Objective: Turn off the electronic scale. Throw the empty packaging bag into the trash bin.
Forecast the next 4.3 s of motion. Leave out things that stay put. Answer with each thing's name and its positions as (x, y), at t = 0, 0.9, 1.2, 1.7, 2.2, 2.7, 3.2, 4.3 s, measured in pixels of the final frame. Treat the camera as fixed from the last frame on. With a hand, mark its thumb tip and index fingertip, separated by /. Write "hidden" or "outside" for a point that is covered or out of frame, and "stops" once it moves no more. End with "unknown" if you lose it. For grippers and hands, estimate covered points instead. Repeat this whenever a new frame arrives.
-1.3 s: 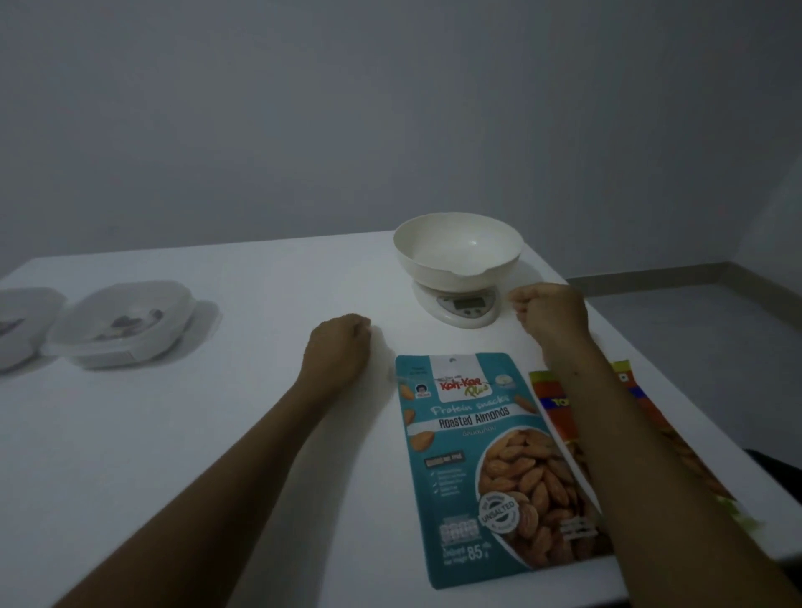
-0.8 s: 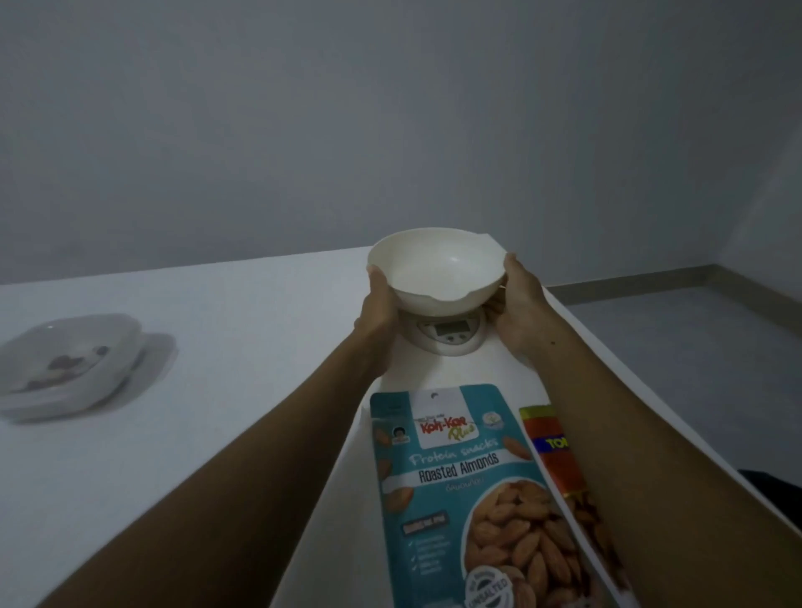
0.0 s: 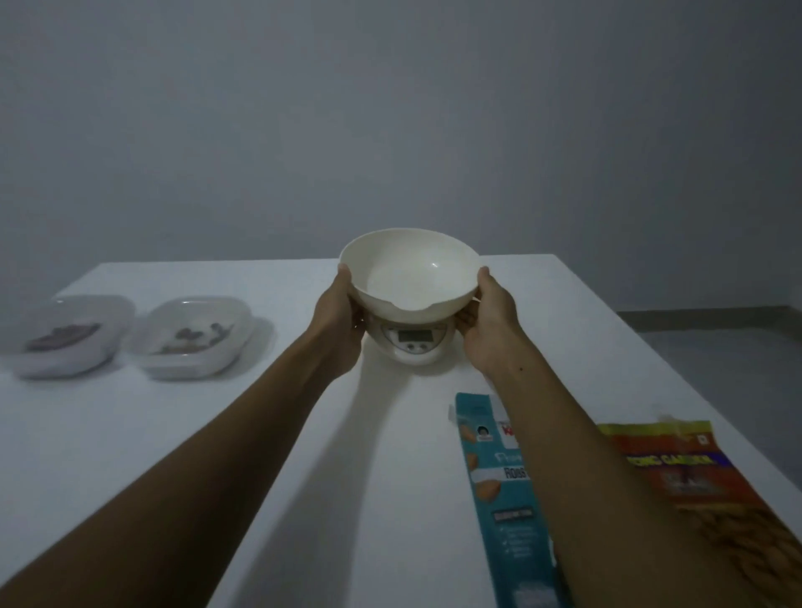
white kitchen scale with bowl: (411, 293) (329, 313) (326, 313) (322, 317) (322, 317) (322, 317) (322, 317) hidden
teal roasted almonds bag: (511, 508) (511, 508) (511, 508) (511, 508) (574, 518) (541, 457) (701, 422) outside
orange Tong Garden almonds bag: (714, 514) (714, 514) (714, 514) (714, 514) (712, 529) (731, 470) (694, 453) outside
left hand: (339, 267)/(363, 270) (248, 289)/(287, 293) (239, 294)/(270, 312) (368, 362)/(360, 355) (596, 543)/(479, 419) (526, 479)/(474, 446) (613, 422)/(640, 437) outside
right hand: (473, 271)/(449, 279) (385, 291)/(372, 299) (401, 295)/(399, 302) (597, 366)/(574, 344) (676, 541)/(762, 467) (726, 470)/(754, 442) (725, 433)/(731, 432) outside

